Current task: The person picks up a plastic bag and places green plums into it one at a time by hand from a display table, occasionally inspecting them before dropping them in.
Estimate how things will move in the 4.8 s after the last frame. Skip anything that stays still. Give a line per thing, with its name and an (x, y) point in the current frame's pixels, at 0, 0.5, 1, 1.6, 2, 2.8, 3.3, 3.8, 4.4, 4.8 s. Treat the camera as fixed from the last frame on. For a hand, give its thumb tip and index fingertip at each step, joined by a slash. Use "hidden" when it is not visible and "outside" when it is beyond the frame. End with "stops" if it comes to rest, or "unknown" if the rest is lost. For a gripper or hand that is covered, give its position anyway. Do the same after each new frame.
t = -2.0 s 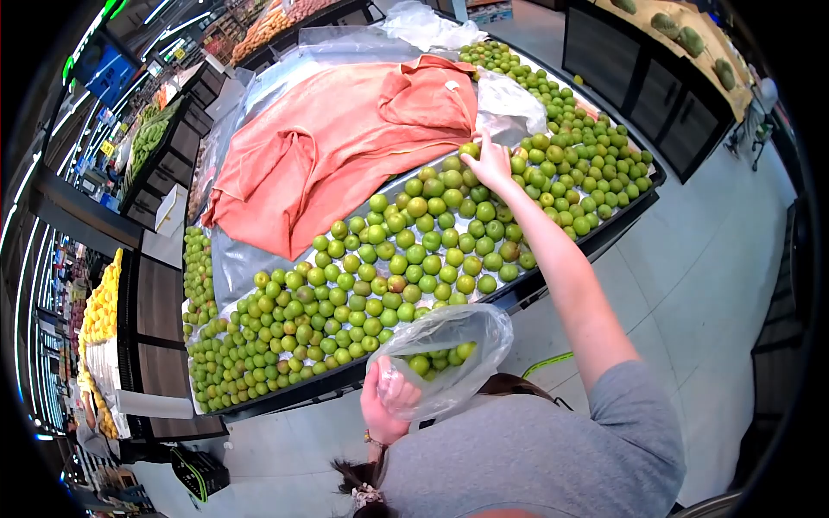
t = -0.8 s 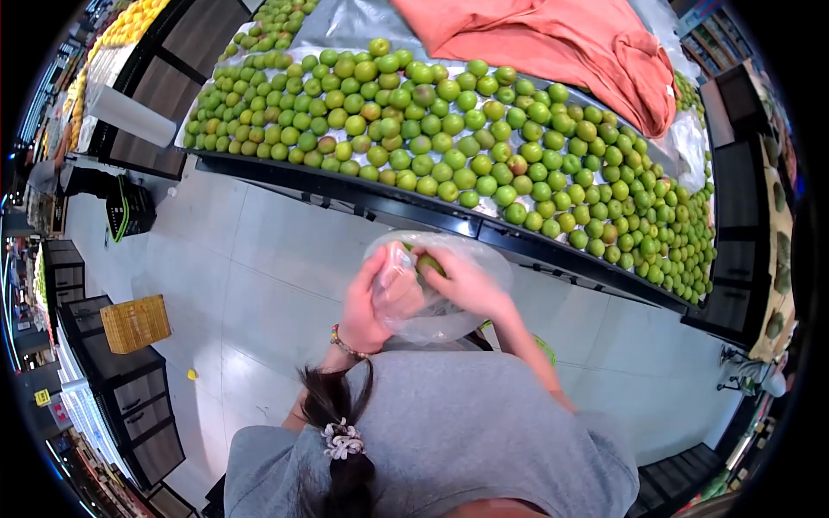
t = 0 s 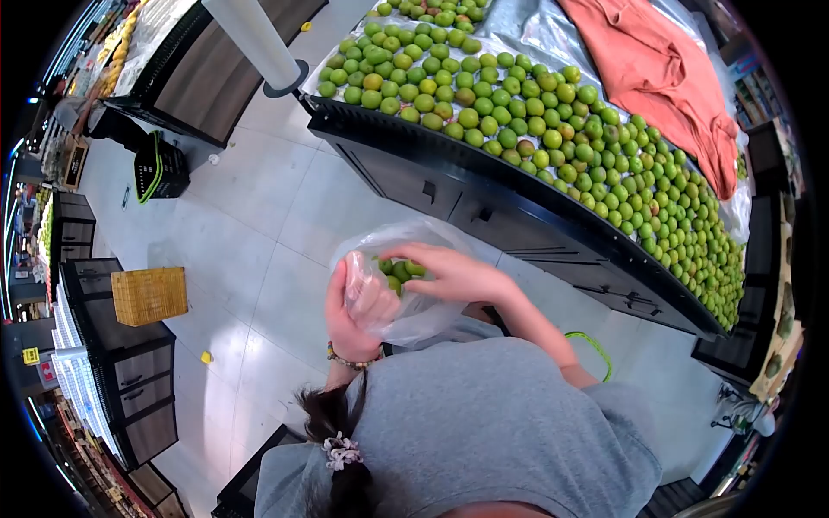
clear plastic bag: (404, 282) (363, 165) (363, 99) (360, 82) (361, 79) (348, 80) (336, 89) (331, 89) (329, 95) (332, 105)
green plum: hidden hidden hidden (391, 42) (388, 33) (361, 116) hidden hidden hidden hidden
yellowish plum: (373, 82) (373, 82) (373, 82) (373, 82) (373, 82) (373, 82) (373, 82) (369, 82) (368, 47) (338, 138)
left hand: (335, 259)/(348, 293) (277, 175)/(290, 197) (297, 111)/(305, 120) (297, 83)/(302, 95) (299, 78)/(302, 90) (292, 76)/(294, 89) (275, 95)/(278, 105) (279, 90)/(280, 102) (274, 96)/(273, 110) (272, 98)/(272, 114)
right hand: (410, 289)/(388, 260) (424, 56)/(414, 38) (426, 59)/(416, 42) (406, 42)/(393, 30) (397, 41)/(392, 21) (360, 119)/(361, 113) (388, 72)/(380, 64) (368, 85)/(366, 69) (363, 48)/(365, 34) (352, 131)/(354, 123)

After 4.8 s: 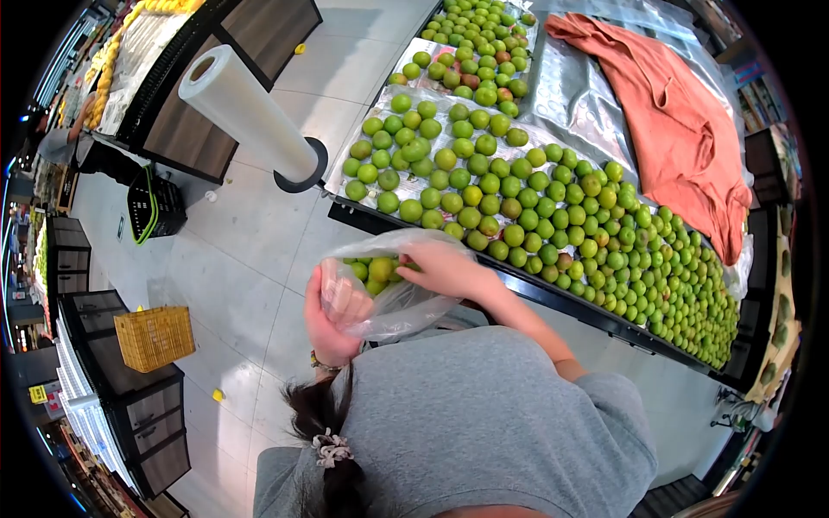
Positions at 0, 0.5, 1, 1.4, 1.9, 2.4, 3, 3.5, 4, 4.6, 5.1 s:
clear plastic bag: (395, 285) (417, 286) (354, 301) (228, 321) (185, 239) (219, 111) (253, 24) outside outside outside outside
green plum: hidden (536, 154) (498, 140) (240, 313) (210, 239) (231, 118) hidden hidden hidden hidden hidden
green plum: hidden hidden hidden hidden hidden hidden hidden (464, 47) (370, 25) hidden hidden
left hand: (315, 267)/(324, 298) (326, 282)/(338, 312) (276, 300)/(283, 324) (186, 306)/(189, 327) (156, 225)/(154, 240) (203, 89)/(193, 99) (246, 7)/(237, 12) outside outside outside outside
right hand: (402, 273)/(400, 256) (534, 161)/(537, 141) (496, 140)/(489, 130) (233, 322)/(246, 314) (206, 249)/(207, 240) (233, 119)/(237, 118) (399, 34)/(419, 26) (455, 52)/(468, 42) (365, 20)/(378, 27) (417, 47)/(430, 48) (433, 48)/(436, 49)

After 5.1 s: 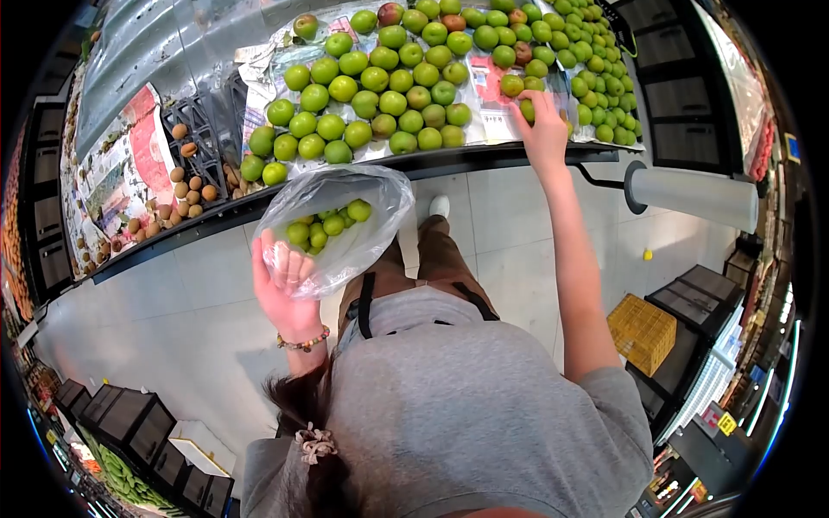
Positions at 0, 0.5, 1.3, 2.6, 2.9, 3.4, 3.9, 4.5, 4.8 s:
clear plastic bag: (334, 227) (421, 236) (520, 199) (518, 196) (516, 196) (497, 213) (478, 217) (471, 220) (475, 225)
green plum: (527, 110) (408, 222) hidden hidden hidden hidden hidden hidden hidden
yellow-green plum: (563, 130) (563, 130) (564, 129) (551, 112) stops
green plum: hidden (545, 57) (545, 57) (560, 52) (592, 87) (440, 208) hidden hidden hidden
green plum: hidden hidden hidden hidden (569, 30) (569, 30) (527, 17) (549, 20) (491, 190)
left hand: (257, 240)/(265, 257) (348, 231)/(359, 249) (451, 194)/(465, 214) (440, 196)/(457, 221) (441, 193)/(458, 218) (425, 205)/(443, 233) (402, 224)/(417, 254) (392, 225)/(407, 255) (400, 220)/(416, 250)
right hand: (514, 105)/(524, 97) (418, 195)/(399, 214) (572, 140)/(578, 119) (561, 66)/(572, 43) (585, 91)/(585, 79) (461, 202)/(448, 198) (532, 22)/(525, 3) (542, 20)/(548, 12) (477, 197)/(472, 207)

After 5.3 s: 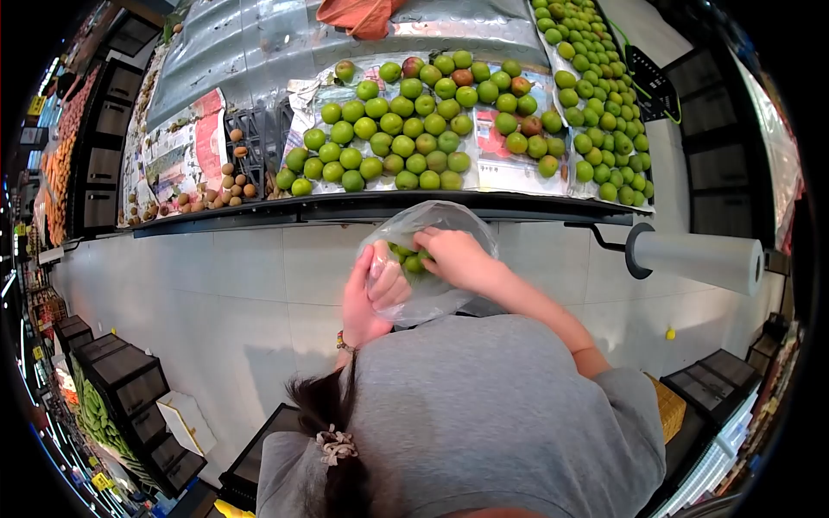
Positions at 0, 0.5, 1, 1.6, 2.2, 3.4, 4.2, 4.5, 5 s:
clear plastic bag: (427, 262) (399, 279) (345, 266) (298, 290) (275, 262) (317, 254) (322, 257) (314, 257) (321, 265)
green plum: hidden (309, 142) (309, 142) (296, 156) (274, 106) (328, 242) hidden hidden hidden
green plum: hidden (337, 135) (337, 135) (316, 136) (289, 137) hidden hidden hidden hidden
green plum: hidden (328, 114) (328, 114) (328, 114) (328, 114) (328, 114) (322, 108) (324, 77) (321, 254)
green plum: hidden hidden hidden hidden hidden (314, 118) (308, 110) (306, 107) (338, 267)
left hand: (368, 246)/(373, 271) (346, 260)/(354, 288) (286, 280)/(295, 305) (249, 294)/(257, 313) (236, 271)/(240, 290) (255, 249)/(261, 271) (259, 264)/(265, 285) stops
right hand: (426, 262)/(423, 247) (407, 289)/(421, 275) (338, 208)/(325, 200) (298, 171)/(287, 149) (266, 91)/(261, 119) (317, 258)/(317, 239) (321, 122)/(319, 99) (331, 66)/(317, 73) (316, 268)/(326, 270)

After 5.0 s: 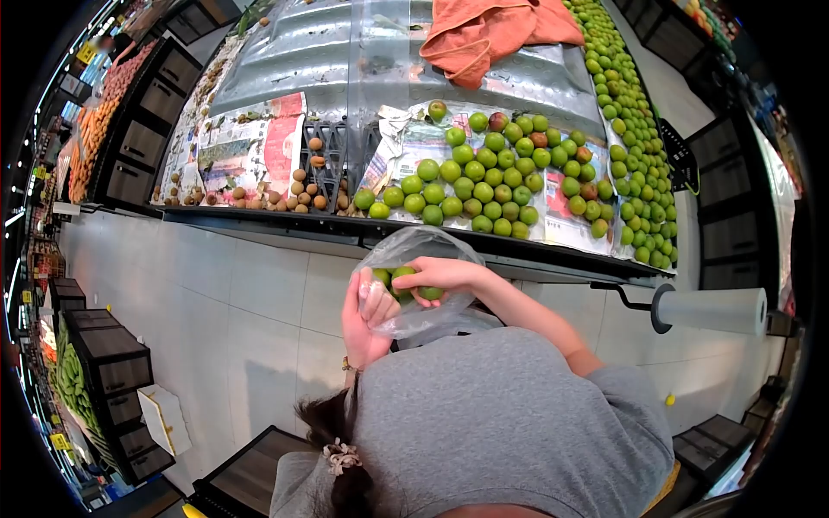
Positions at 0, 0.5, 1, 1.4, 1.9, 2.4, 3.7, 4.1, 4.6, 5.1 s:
clear plastic bag: (420, 285) (417, 292) (408, 305) (396, 303) (451, 317) (585, 438) (716, 368) (739, 310) (744, 219) (726, 138)
green plum: (427, 170) (427, 170) (405, 185) (410, 154) (512, 289) (580, 416) hidden hidden hidden hidden
green plum: (449, 171) (449, 171) (462, 216) (472, 254) (483, 301) (559, 419) hidden hidden hidden hidden
left hand: (355, 273)/(361, 297) (350, 283)/(357, 305) (346, 299)/(351, 319) (340, 303)/(344, 325) (410, 296)/(408, 317) (581, 415)/(574, 432) (728, 343)/(726, 352) (735, 302)/(738, 314) (743, 216)/(743, 232) (733, 133)/(736, 152)
right hand: (398, 290)/(402, 294) (405, 288)/(392, 270) (402, 195)/(406, 172) (398, 165)/(403, 148) (521, 261)/(497, 301) (568, 416)/(566, 400) (715, 374)/(711, 380) (745, 298)/(746, 306) (745, 208)/(748, 215) (718, 122)/(718, 126)

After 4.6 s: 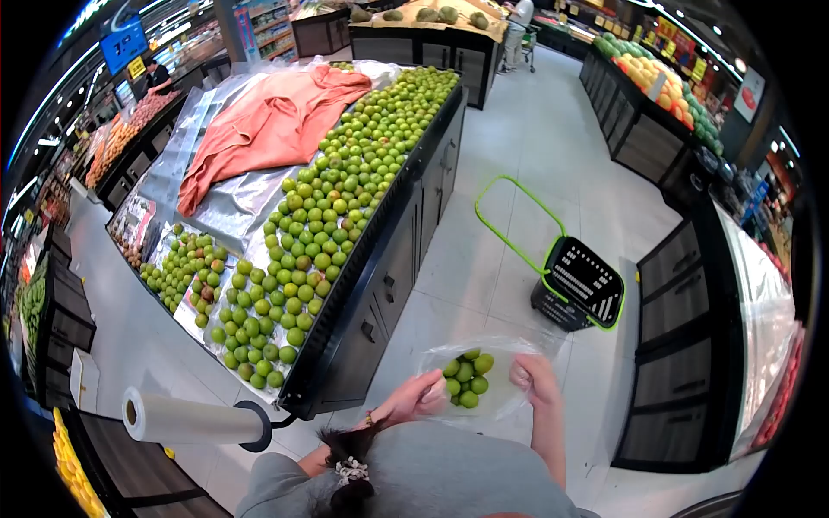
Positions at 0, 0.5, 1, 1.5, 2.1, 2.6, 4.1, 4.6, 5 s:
clear plastic bag: (471, 378) (463, 229) (418, 122) (376, 79) (392, 66) (413, 51) (415, 56) stops
green plum: hidden hidden hidden hidden (366, 67) (419, 43) hidden hidden hidden
left hand: (439, 370)/(424, 398) (424, 211)/(428, 246) (377, 122)/(400, 144) (357, 83)/(376, 100) (386, 61)/(402, 73) (412, 48)/(425, 59) (409, 54)/(425, 63) stops
right hand: (518, 357)/(525, 370) (505, 208)/(506, 216) (467, 125)/(459, 128) (378, 113)/(366, 104) (367, 61)/(359, 66) (420, 45)/(417, 44) (408, 83)/(405, 76) stops

